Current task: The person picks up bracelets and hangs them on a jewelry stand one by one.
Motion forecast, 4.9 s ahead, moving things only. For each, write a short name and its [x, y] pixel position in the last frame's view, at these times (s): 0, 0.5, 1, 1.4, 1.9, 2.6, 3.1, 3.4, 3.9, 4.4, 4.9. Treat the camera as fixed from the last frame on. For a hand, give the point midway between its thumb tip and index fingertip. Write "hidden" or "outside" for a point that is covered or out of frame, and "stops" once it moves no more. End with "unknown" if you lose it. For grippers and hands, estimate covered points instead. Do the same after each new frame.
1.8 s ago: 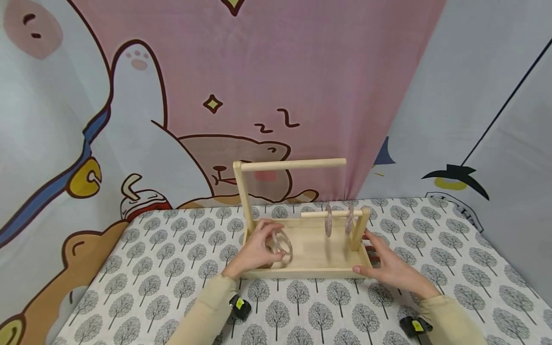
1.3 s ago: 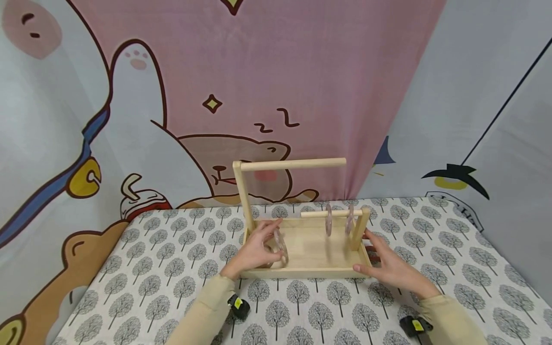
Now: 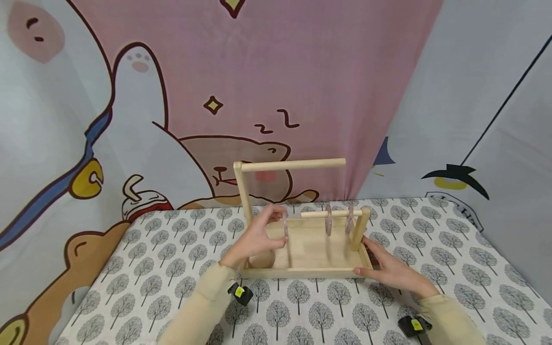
translucent pale pink bangle: [285, 227] [285, 215] [299, 204] [315, 198] [338, 191] [358, 167] [349, 161] [345, 162] [335, 161] [305, 161] [292, 165]
left hand: [293, 227] [294, 215] [308, 204] [325, 198] [347, 192] [369, 165] [358, 161] [353, 161] [343, 161] [313, 159] [300, 162]

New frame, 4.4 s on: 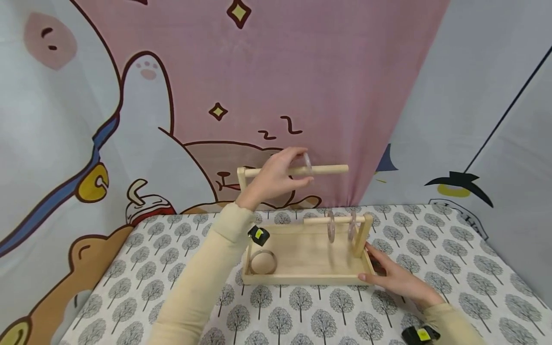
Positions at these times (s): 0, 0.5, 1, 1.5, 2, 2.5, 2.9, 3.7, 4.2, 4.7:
translucent pale pink bangle: [308, 166] [295, 171] [272, 171] [267, 177] stops
left hand: [316, 164] [303, 167] [280, 169] [274, 173] [272, 174] [250, 183] [242, 215] [263, 250] [268, 257] [272, 258]

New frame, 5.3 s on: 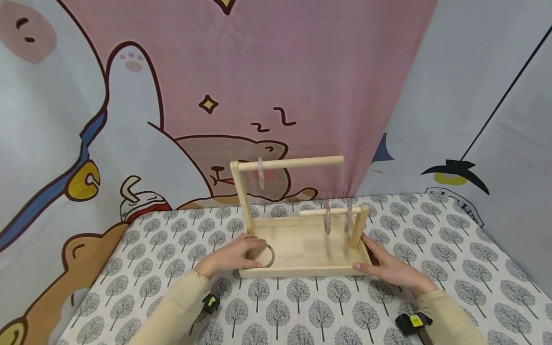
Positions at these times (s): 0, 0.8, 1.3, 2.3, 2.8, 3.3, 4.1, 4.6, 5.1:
translucent pale pink bangle: [261, 255] [265, 251] [262, 247] [261, 239] [267, 233] [272, 228] [285, 219] [304, 213] [323, 202]
left hand: [270, 255] [276, 253] [272, 248] [270, 238] [276, 233] [281, 229] [293, 219] [314, 212] [334, 203]

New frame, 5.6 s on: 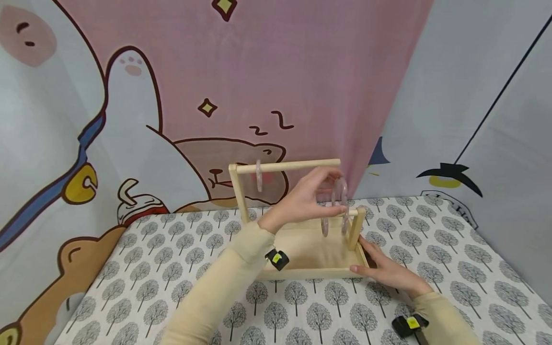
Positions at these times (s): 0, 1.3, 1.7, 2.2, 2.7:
translucent pale pink bangle: [340, 194] [345, 158] [341, 161] [326, 160] [305, 161]
left hand: [351, 193] [355, 155] [350, 162] [334, 162] [314, 164]

